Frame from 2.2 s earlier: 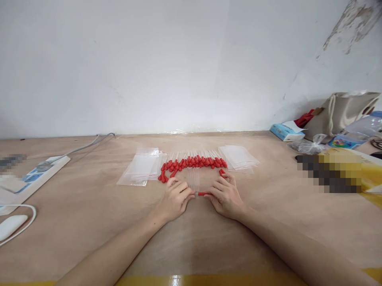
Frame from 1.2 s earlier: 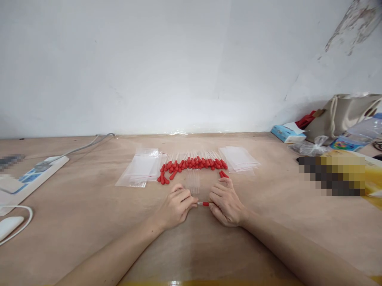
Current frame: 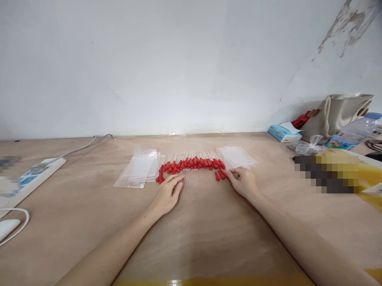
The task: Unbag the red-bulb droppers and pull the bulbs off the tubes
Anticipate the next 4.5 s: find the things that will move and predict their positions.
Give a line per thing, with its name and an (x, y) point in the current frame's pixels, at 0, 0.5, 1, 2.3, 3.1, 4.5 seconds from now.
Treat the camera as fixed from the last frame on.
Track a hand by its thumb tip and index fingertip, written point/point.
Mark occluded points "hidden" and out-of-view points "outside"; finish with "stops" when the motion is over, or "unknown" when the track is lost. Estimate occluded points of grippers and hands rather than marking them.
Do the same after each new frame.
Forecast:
red dropper bulb: hidden (222, 162) (211, 168) (217, 173) (213, 169) hidden
clear dropper tube: hidden (215, 156) (195, 166) (180, 175) (182, 181) hidden
left hand: (181, 183)/(185, 178) (182, 189)/(187, 175) (182, 185)/(183, 169) (176, 181)/(178, 181) (184, 185)/(186, 179) (180, 182)/(182, 172)
right hand: (227, 171)/(227, 174) (216, 160)/(218, 162) (216, 171)/(213, 168) (217, 175)/(216, 175) (218, 173)/(212, 169) (221, 165)/(220, 164)

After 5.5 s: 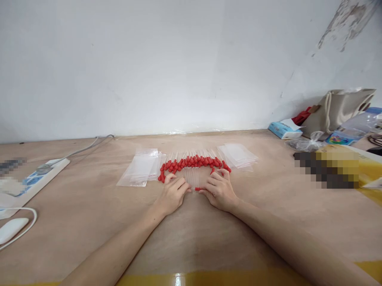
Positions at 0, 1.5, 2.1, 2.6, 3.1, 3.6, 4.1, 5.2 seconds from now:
red dropper bulb: (199, 189) (229, 168) (227, 172) (227, 172) hidden hidden hidden hidden
clear dropper tube: (192, 189) (183, 179) hidden hidden hidden hidden hidden hidden
red dropper bulb: hidden hidden hidden (227, 161) (207, 181) (202, 188) (201, 193) (223, 172)
clear dropper tube: hidden hidden hidden (223, 153) (194, 179) (194, 188) (194, 193) (187, 185)
left hand: (189, 188)/(189, 190) (187, 187)/(187, 177) (189, 191)/(190, 178) (190, 190)/(193, 179) (181, 185)/(185, 172) (192, 189)/(195, 186) (192, 192)/(194, 191) (189, 191)/(191, 183)
right hand: (201, 189)/(202, 189) (226, 170)/(228, 170) (223, 161)/(228, 167) (227, 155)/(229, 163) (209, 180)/(211, 182) (203, 189)/(202, 186) (205, 192)/(203, 193) (219, 172)/(221, 173)

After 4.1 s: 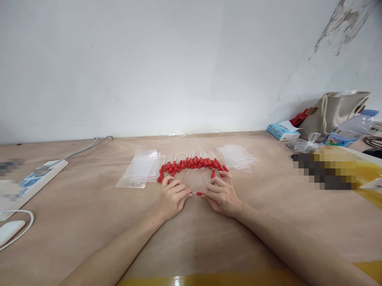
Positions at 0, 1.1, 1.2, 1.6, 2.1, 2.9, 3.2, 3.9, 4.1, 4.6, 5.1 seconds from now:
red dropper bulb: (200, 194) (222, 174) (222, 174) (222, 174) hidden hidden hidden hidden hidden hidden hidden
clear dropper tube: (193, 194) (186, 186) (187, 189) hidden hidden hidden hidden hidden hidden hidden hidden
red dropper bulb: hidden hidden hidden hidden (223, 160) (202, 183) (202, 188) (201, 193) (202, 193) (231, 161) (228, 168)
clear dropper tube: hidden hidden hidden hidden (217, 154) (195, 184) (195, 189) (195, 193) (195, 193) (179, 171) (184, 183)
left hand: (191, 193)/(193, 193) (188, 192)/(190, 184) (190, 196)/(192, 185) (202, 199)/(193, 176) (193, 194)/(188, 171) (190, 190)/(193, 180) (193, 192)/(195, 189) (192, 193)/(193, 194) (191, 193)/(192, 193) (173, 183)/(180, 171) (186, 186)/(186, 180)
right hand: (204, 193)/(202, 194) (218, 173)/(220, 174) (218, 173)/(219, 173) (222, 163)/(223, 165) (219, 159)/(221, 166) (211, 185)/(209, 186) (207, 190)/(205, 187) (204, 193)/(205, 194) (206, 192)/(206, 193) (233, 165)/(230, 160) (225, 167)/(226, 169)

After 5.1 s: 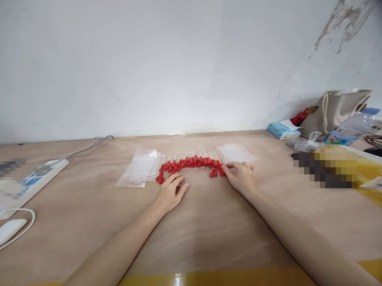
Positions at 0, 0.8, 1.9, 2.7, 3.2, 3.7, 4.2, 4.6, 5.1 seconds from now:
red dropper bulb: hidden (217, 162) (204, 186) (202, 190) (220, 163) (230, 159) (224, 172) (224, 172) hidden
clear dropper tube: hidden hidden (195, 186) (195, 190) (179, 171) (181, 178) hidden hidden hidden
left hand: (186, 185)/(186, 179) (187, 191)/(185, 172) (191, 191)/(193, 180) (190, 192)/(192, 191) (173, 181)/(179, 171) (178, 182)/(184, 180) (185, 188)/(187, 179) stops
right hand: (225, 166)/(226, 168) (219, 160)/(222, 164) (204, 186)/(204, 187) (203, 190)/(205, 190) (226, 168)/(222, 163) (231, 163)/(233, 163) (219, 169)/(220, 171) (223, 159)/(224, 162) (220, 157)/(222, 162)

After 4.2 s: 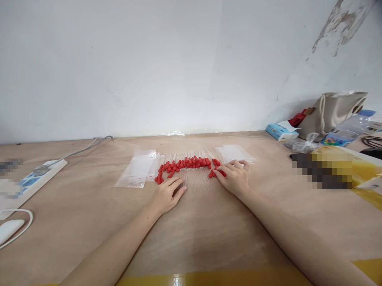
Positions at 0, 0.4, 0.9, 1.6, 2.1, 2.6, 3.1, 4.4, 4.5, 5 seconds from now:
red dropper bulb: hidden hidden (222, 158) (201, 187) (199, 192) (215, 169) (225, 155) hidden hidden hidden
clear dropper tube: hidden hidden (213, 155) (193, 188) (192, 192) (175, 178) (177, 175) hidden hidden hidden
red dropper bulb: hidden hidden hidden hidden hidden hidden hidden (216, 161) (221, 154) (202, 188)
clear dropper tube: hidden hidden hidden hidden hidden hidden hidden hidden (214, 150) (192, 188)
left hand: (184, 188)/(186, 180) (184, 187)/(185, 179) (184, 187)/(186, 180) (188, 190)/(191, 184) (187, 193)/(189, 193) (169, 184)/(175, 177) (174, 179)/(177, 181) (171, 180)/(172, 178) (170, 180)/(172, 178) (183, 190)/(186, 183)
right hand: (217, 170)/(219, 172) (221, 159)/(222, 163) (219, 157)/(221, 163) (203, 187)/(203, 186) (204, 190)/(201, 191) (220, 177)/(215, 170) (226, 160)/(224, 158) (218, 158)/(222, 161) (219, 155)/(221, 159) (202, 190)/(203, 190)

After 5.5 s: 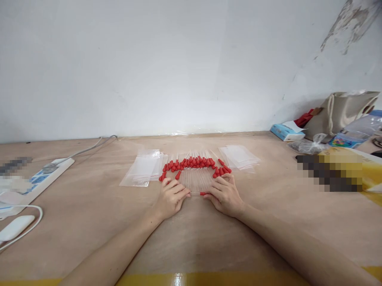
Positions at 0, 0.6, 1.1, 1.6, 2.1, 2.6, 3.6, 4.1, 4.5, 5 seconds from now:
red dropper bulb: (204, 194) (218, 177) (225, 169) (228, 164) hidden hidden hidden hidden hidden hidden
clear dropper tube: (195, 194) (181, 174) (176, 176) (180, 177) hidden hidden hidden hidden hidden hidden
red dropper bulb: (221, 162) (221, 162) (221, 162) (221, 162) (221, 162) (225, 157) (204, 191) (209, 191) (230, 163) (232, 162)
clear dropper tube: hidden hidden (214, 154) (214, 154) (214, 154) (216, 155) (197, 191) (194, 191) (181, 171) (182, 179)
left hand: (188, 193)/(191, 194) (179, 179)/(181, 180) (176, 179)/(177, 177) (184, 190)/(182, 177) (184, 193)/(181, 176) (167, 182)/(164, 180) (189, 194)/(193, 189) (185, 193)/(188, 192) (174, 180)/(181, 173) (185, 189)/(185, 181)
right hand: (204, 194)/(208, 195) (219, 181)/(218, 179) (227, 174)/(223, 169) (228, 168)/(230, 169) (225, 168)/(226, 167) (219, 161)/(225, 163) (207, 192)/(203, 190) (214, 190)/(210, 190) (231, 168)/(228, 162) (234, 166)/(229, 163)

